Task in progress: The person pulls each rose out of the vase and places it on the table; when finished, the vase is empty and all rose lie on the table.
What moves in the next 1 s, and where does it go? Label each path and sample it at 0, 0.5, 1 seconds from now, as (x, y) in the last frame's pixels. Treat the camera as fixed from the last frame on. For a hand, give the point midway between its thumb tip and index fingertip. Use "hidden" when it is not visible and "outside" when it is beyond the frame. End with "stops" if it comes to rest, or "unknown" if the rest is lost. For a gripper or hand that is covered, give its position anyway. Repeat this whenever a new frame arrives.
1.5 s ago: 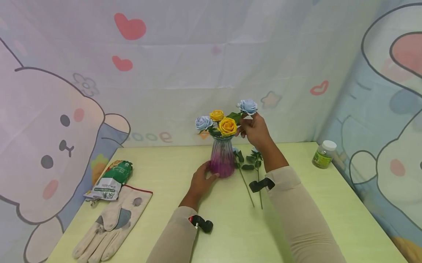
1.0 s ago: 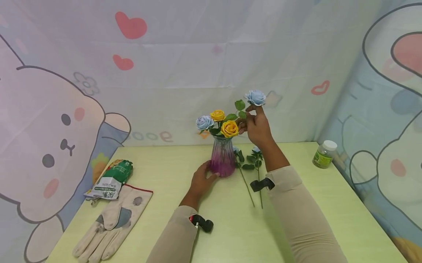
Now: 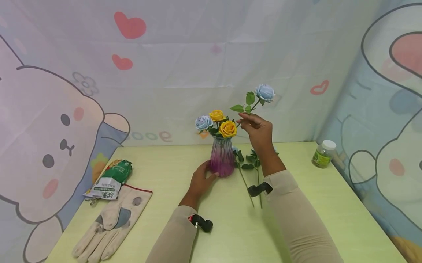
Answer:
light blue rose: (264, 94) (279, 91) (299, 100)
right hand: (237, 119) (244, 114) (258, 112)

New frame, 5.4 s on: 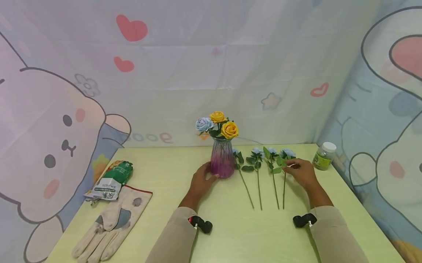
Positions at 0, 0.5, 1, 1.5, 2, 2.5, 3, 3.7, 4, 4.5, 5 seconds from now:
yellow rose: (229, 130) (229, 130) (229, 130) (229, 130) (229, 130) (230, 130) (232, 128) (249, 117) (251, 115) (250, 112) (248, 106)
right hand: (278, 163) (266, 155) (246, 153) (233, 146) (227, 135) (223, 133) (227, 132) (239, 123) (240, 124) (237, 127) (234, 125)

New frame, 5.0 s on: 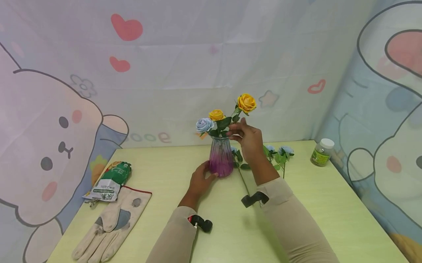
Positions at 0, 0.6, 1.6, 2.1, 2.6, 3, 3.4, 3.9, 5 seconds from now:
yellow rose: (247, 104) (256, 94) (292, 111) (299, 121) (296, 126) (292, 129) (287, 134) (293, 138) (302, 154)
right hand: (232, 124) (230, 125) (252, 120) (264, 125) (266, 137) (269, 145) (272, 155) (280, 160) (289, 171)

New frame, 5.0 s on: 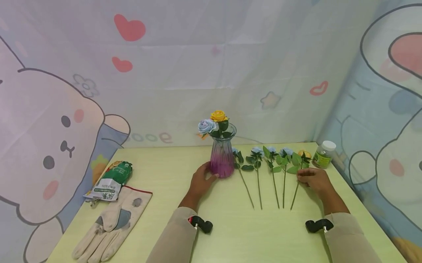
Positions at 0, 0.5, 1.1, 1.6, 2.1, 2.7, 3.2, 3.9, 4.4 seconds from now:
light blue rose: (207, 126) (207, 126) (207, 126) (207, 126) (207, 126) (207, 126) (208, 127) (194, 116) (191, 112)
right hand: (290, 172) (294, 172) (290, 164) (269, 156) (248, 158) (232, 157) (228, 161) stops

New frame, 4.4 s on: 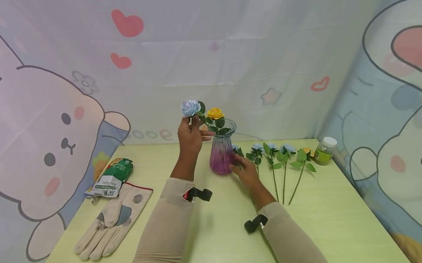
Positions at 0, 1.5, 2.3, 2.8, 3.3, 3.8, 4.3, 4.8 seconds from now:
light blue rose: (191, 109) (188, 99) (177, 94) (174, 91) (162, 87) (148, 90) (132, 108) (142, 112)
left hand: (197, 114) (205, 122) (205, 119) (204, 118) (197, 113) (187, 112) (173, 117) (173, 126)

